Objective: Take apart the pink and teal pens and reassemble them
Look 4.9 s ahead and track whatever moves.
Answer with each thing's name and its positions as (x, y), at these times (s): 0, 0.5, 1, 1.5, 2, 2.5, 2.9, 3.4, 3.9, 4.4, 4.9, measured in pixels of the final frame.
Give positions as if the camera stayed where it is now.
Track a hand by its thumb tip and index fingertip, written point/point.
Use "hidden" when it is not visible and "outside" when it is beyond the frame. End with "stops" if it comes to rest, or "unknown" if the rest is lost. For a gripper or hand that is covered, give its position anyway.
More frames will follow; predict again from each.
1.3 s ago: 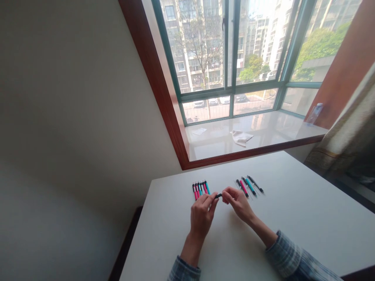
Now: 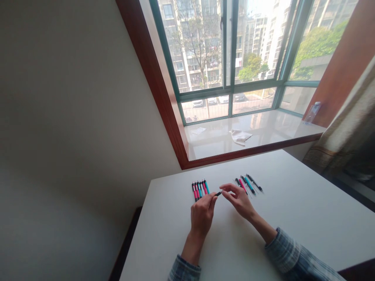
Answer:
small silver pen tip: (222, 192) (223, 192) (230, 182) (226, 180) (227, 184) stops
right hand: (223, 192)/(220, 190) (223, 192)/(220, 191) (231, 183)/(230, 181) (230, 182)/(222, 178) (230, 183)/(223, 180) (217, 190)/(229, 196) (219, 187)/(229, 195) (219, 187)/(228, 196) (219, 189)/(217, 187) (221, 189)/(218, 178) (221, 189)/(219, 177)

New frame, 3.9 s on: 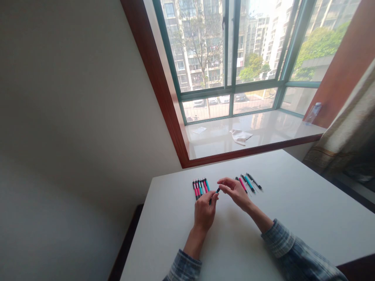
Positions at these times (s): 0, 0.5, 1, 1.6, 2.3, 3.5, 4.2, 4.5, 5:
teal pen with black clip: (213, 198) (213, 199) (213, 199) (218, 200) (221, 199) (217, 194) stops
black pen grip section: (218, 190) (219, 188) (219, 189) (221, 186) (223, 183) (234, 194) (231, 184) stops
thin pen ink refill: hidden hidden hidden hidden (222, 191) (216, 187) stops
left hand: (216, 193)/(220, 196) (216, 194)/(221, 195) (216, 194)/(222, 196) (217, 194)/(221, 203) (223, 198)/(224, 200) (218, 194)/(218, 192) stops
right hand: (220, 186)/(218, 184) (222, 186)/(219, 175) (222, 186)/(220, 174) (224, 183)/(221, 173) (226, 181)/(225, 169) (236, 194)/(231, 183) (232, 183)/(231, 174) (231, 184)/(229, 175) (223, 188)/(220, 183)

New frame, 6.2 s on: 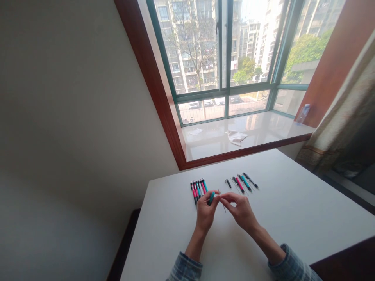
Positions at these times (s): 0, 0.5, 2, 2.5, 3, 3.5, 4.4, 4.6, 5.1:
thin pen ink refill: (223, 204) (217, 200) (227, 190) (228, 191) (229, 192) (230, 193) hidden hidden hidden
left hand: (220, 195)/(221, 194) (215, 192)/(215, 197) (213, 191)/(212, 194) (213, 191)/(212, 194) (213, 191)/(213, 194) (213, 191)/(213, 194) (218, 193)/(220, 196) (220, 196)/(223, 199) (221, 197)/(224, 202)
right hand: (221, 199)/(219, 199) (221, 205)/(219, 202) (233, 198)/(229, 197) (233, 198)/(230, 199) (234, 198)/(231, 199) (234, 198)/(231, 199) (227, 199)/(222, 192) (224, 199)/(218, 192) (224, 199)/(218, 195)

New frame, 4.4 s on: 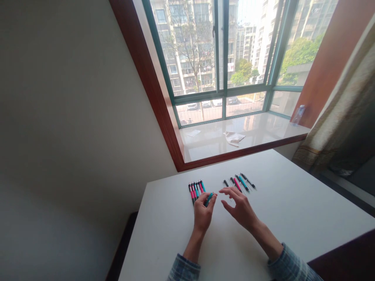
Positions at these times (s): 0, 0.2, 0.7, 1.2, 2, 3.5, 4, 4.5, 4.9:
teal pen with black clip: (209, 199) (211, 200) (213, 202) (210, 200) (209, 193) (231, 196) (230, 195) (237, 188) (235, 191)
left hand: (216, 194)/(218, 197) (219, 197)/(221, 200) (220, 198)/(222, 203) (217, 197)/(221, 199) (212, 194)/(215, 190) (225, 201)/(223, 199) (225, 201)/(222, 200) (221, 199)/(218, 200) (222, 200)/(219, 200)
right hand: (225, 199)/(220, 193) (222, 200)/(216, 193) (222, 200)/(216, 196) (230, 188)/(222, 180) (225, 196)/(222, 195) (238, 191)/(234, 188) (237, 191)/(234, 188) (242, 193)/(240, 189) (240, 197)/(234, 193)

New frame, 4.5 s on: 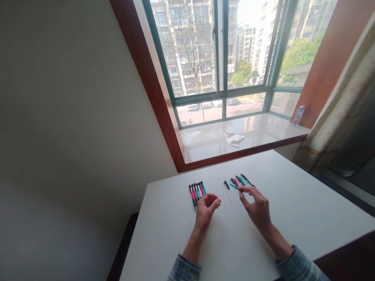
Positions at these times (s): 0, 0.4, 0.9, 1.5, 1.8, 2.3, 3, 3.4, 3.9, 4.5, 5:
teal pen with black clip: (204, 189) (204, 189) (204, 189) (204, 189) (204, 189) (204, 189) (204, 189) (204, 189) (204, 189) (210, 192) (210, 184)
left hand: (221, 200)/(218, 200) (222, 200)/(219, 200) (223, 200)/(219, 200) (224, 200)/(222, 201) (226, 201)/(224, 202) (221, 197)/(218, 192) (220, 196)/(219, 194) (213, 193)/(214, 194) (189, 191)/(196, 198) (191, 190)/(197, 197) (199, 193)/(204, 197)
right hand: (242, 193)/(240, 189) (240, 197)/(234, 194) (238, 199)/(231, 195) (226, 200)/(224, 197) (225, 198)/(224, 200) (230, 184)/(226, 186) (230, 187)/(227, 191) (230, 186)/(227, 188) (214, 208)/(210, 206) (212, 205)/(213, 203) (217, 190)/(219, 196)

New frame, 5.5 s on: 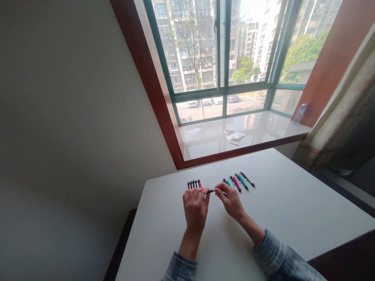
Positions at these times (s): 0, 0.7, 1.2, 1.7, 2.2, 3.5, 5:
teal pen with black clip: (207, 192) (212, 194) (214, 194) (212, 193) (212, 195) (202, 194) hidden
right hand: (216, 188)/(215, 193) (217, 187)/(226, 199) (219, 186)/(226, 196) (218, 188)/(215, 187) (218, 188)/(217, 184) (219, 183)/(210, 179) (218, 184)/(222, 187)

